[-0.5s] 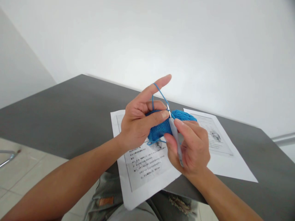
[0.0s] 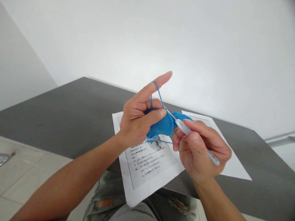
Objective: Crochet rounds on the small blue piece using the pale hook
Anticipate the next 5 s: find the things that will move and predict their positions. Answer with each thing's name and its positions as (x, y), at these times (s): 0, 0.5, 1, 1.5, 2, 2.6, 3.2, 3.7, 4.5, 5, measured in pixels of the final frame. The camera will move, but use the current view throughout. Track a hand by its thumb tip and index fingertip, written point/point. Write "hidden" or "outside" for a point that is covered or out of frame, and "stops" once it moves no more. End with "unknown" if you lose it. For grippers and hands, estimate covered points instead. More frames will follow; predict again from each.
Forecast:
pale crochet hook: (186, 130) (195, 128) (198, 123) (203, 121) (193, 132) (192, 130) (197, 135) (197, 128) (203, 136) (191, 136)
small blue crochet piece: (161, 125) (170, 129) (176, 116) (171, 120) (166, 123) (172, 124) (169, 130) (159, 130) (162, 133) (171, 126)
left hand: (171, 112)/(163, 75) (181, 114)/(180, 71) (197, 100)/(195, 51) (196, 105)/(186, 53) (189, 108)/(186, 64) (196, 110)/(194, 62) (193, 114)/(195, 63) (180, 115)/(194, 62) (188, 120)/(198, 69) (194, 110)/(199, 60)
right hand: (188, 134)/(188, 121) (210, 122)/(188, 128) (181, 122)/(201, 104) (217, 118)/(196, 110) (177, 134)/(197, 128) (177, 136)/(192, 121) (180, 138)/(210, 124) (216, 133)/(194, 120) (222, 145)/(201, 124) (179, 140)/(197, 118)

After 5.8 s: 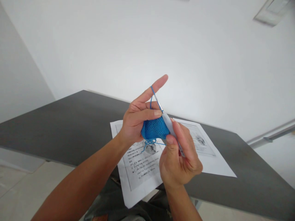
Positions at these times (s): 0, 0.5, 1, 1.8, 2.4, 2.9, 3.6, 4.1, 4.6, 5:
pale crochet hook: (169, 125) (174, 120) (178, 113) (166, 120) (158, 113) (163, 114) (173, 115) (179, 117) (185, 118) (188, 120)
small blue crochet piece: (155, 128) (156, 124) (161, 122) (155, 113) (154, 110) (152, 113) (156, 123) (158, 128) (156, 129) (156, 130)
left hand: (165, 113)/(164, 79) (167, 111)/(169, 78) (169, 110)/(164, 86) (158, 106)/(163, 86) (159, 102)/(154, 81) (160, 106)/(156, 83) (164, 111)/(164, 89) (167, 117)/(170, 97) (167, 118)/(169, 100) (167, 119)/(171, 101)
right hand: (167, 135)/(178, 125) (173, 124)/(175, 114) (173, 113)/(171, 107) (166, 125)/(169, 115) (154, 117)/(158, 117) (160, 116)/(164, 117) (178, 118)/(178, 113) (183, 116)/(178, 114) (188, 116)/(184, 114) (189, 120)/(185, 117)

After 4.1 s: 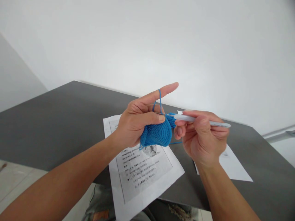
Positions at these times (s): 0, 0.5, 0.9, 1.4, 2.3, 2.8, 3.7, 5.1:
pale crochet hook: (191, 119) (201, 120) (206, 124) (207, 125) (199, 124) (199, 123) (191, 121) (195, 124)
small blue crochet piece: (157, 133) (155, 133) (154, 135) (154, 135) (155, 134) (155, 136) (155, 135) (154, 138)
left hand: (171, 118)/(176, 85) (170, 119)/(174, 89) (171, 121)/(176, 92) (172, 124)/(176, 94) (173, 123)/(170, 101) (172, 126)/(174, 101) (171, 125)/(169, 98) (171, 128)/(175, 107)
right hand: (199, 118)/(188, 112) (207, 118)/(198, 113) (208, 125)/(200, 118) (206, 125)/(199, 119) (199, 124)/(192, 120) (201, 122)/(193, 118) (194, 121)/(188, 116) (199, 118)/(192, 121)

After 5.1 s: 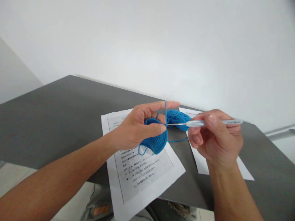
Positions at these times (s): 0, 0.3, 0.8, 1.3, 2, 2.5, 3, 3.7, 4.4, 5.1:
pale crochet hook: (203, 123) (192, 122) (185, 120) (182, 120) (198, 126) (203, 128) (207, 130) (206, 133) (191, 123) (200, 127)
small blue crochet piece: (154, 138) (157, 136) (159, 130) (162, 133) (163, 135) (164, 136) (163, 136) (161, 131) (165, 133) (165, 136)
left hand: (175, 128)/(179, 104) (177, 124)/(175, 97) (172, 122)/(168, 92) (173, 131)/(166, 92) (174, 130)/(173, 97) (172, 133)/(168, 94) (170, 134)/(174, 99) (164, 127)/(171, 95) (175, 132)/(171, 96) (173, 131)/(166, 95)
right hand: (209, 117)/(198, 120) (198, 114)/(190, 121) (198, 113)/(183, 113) (195, 114)/(180, 114) (201, 119)/(189, 121) (204, 121)/(194, 121) (205, 123)/(195, 123) (197, 127)/(191, 124) (196, 115)/(183, 116) (202, 117)/(190, 120)

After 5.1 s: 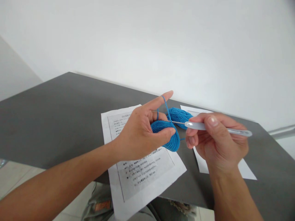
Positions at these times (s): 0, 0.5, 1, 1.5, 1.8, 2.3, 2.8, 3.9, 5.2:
pale crochet hook: (206, 127) (198, 123) (200, 124) (212, 129) (215, 132) (212, 137) (192, 141) (182, 141) (191, 143)
small blue crochet piece: (166, 135) (167, 134) (167, 135) (167, 136) (166, 135) (164, 130) (163, 126) (157, 128) (156, 120)
left hand: (176, 131)/(169, 93) (177, 130)/(174, 95) (173, 134)/(165, 89) (174, 132)/(169, 92) (172, 131)/(171, 92) (166, 127)/(171, 91) (166, 123)/(169, 90) (189, 119)/(172, 86) (170, 117)/(162, 89)
right hand: (208, 117)/(194, 119) (205, 114)/(189, 116) (204, 116)/(191, 117) (213, 120)/(202, 121) (208, 122)/(200, 123) (194, 128)/(190, 125) (175, 129)/(174, 125) (171, 144)/(171, 136) (181, 141)/(171, 140)

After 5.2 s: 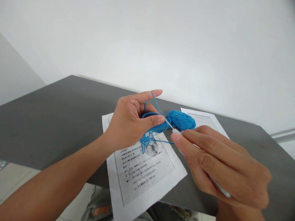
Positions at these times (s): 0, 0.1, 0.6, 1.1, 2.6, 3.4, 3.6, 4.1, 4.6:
pale crochet hook: (190, 146) (191, 148) (224, 159) (190, 126) (183, 143) (194, 145) (197, 142) (206, 144) (212, 152)
small blue crochet piece: (155, 123) (155, 123) (157, 130) (161, 129) (160, 128) (156, 133) (156, 133) (153, 131) (152, 133)
left hand: (169, 120)/(162, 92) (168, 121)/(163, 93) (170, 129)/(175, 102) (178, 127)/(175, 94) (178, 122)/(168, 98) (177, 126)/(176, 99) (180, 127)/(177, 103) (175, 130)/(176, 105) (173, 133)/(177, 112)
right hand: (180, 144)/(169, 143) (179, 145)/(170, 146) (203, 148)/(195, 142) (200, 121)/(187, 119) (171, 140)/(176, 123) (178, 145)/(186, 135) (182, 145)/(189, 134) (193, 144)/(198, 133) (194, 151)/(201, 144)

